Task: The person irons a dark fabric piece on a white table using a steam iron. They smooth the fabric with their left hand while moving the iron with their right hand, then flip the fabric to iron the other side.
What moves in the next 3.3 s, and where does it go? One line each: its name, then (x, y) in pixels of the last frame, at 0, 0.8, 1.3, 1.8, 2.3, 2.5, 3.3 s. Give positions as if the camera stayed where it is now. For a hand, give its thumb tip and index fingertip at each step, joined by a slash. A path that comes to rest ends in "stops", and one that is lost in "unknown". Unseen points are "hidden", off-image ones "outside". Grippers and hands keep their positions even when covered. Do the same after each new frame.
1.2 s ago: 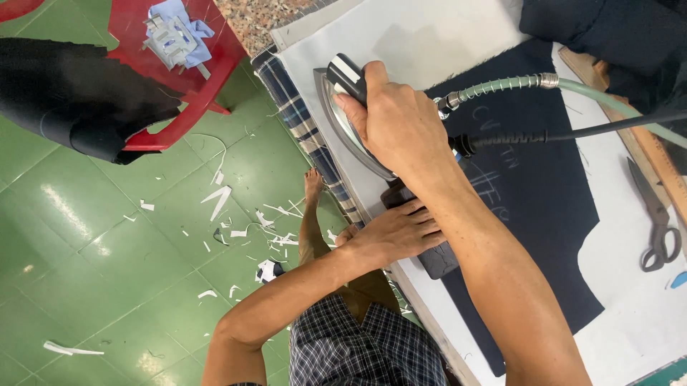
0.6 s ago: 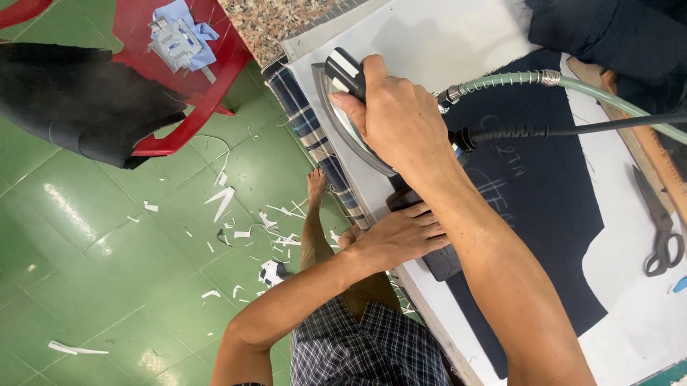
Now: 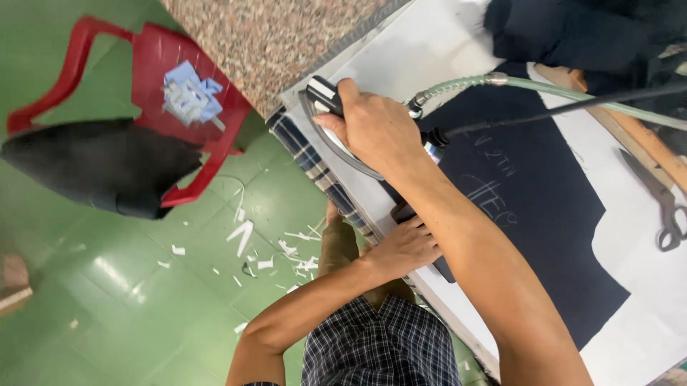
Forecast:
steam iron with black handle: (356, 129) (479, 257) (473, 288) (498, 330) (515, 349) (515, 350) (519, 354)
black rectangular pressing block: (426, 242) (383, 161) hidden hidden hidden hidden hidden
left hand: (437, 244)/(452, 240) (396, 182)/(390, 151) (537, 367)/(523, 329) outside/(532, 354) outside outside/(544, 373) outside/(547, 371)
right hand: (318, 121)/(348, 101) (447, 265)/(467, 234) (452, 274)/(469, 263) (482, 319)/(500, 308) (500, 340)/(517, 328) (498, 344)/(516, 328) (504, 349)/(519, 330)

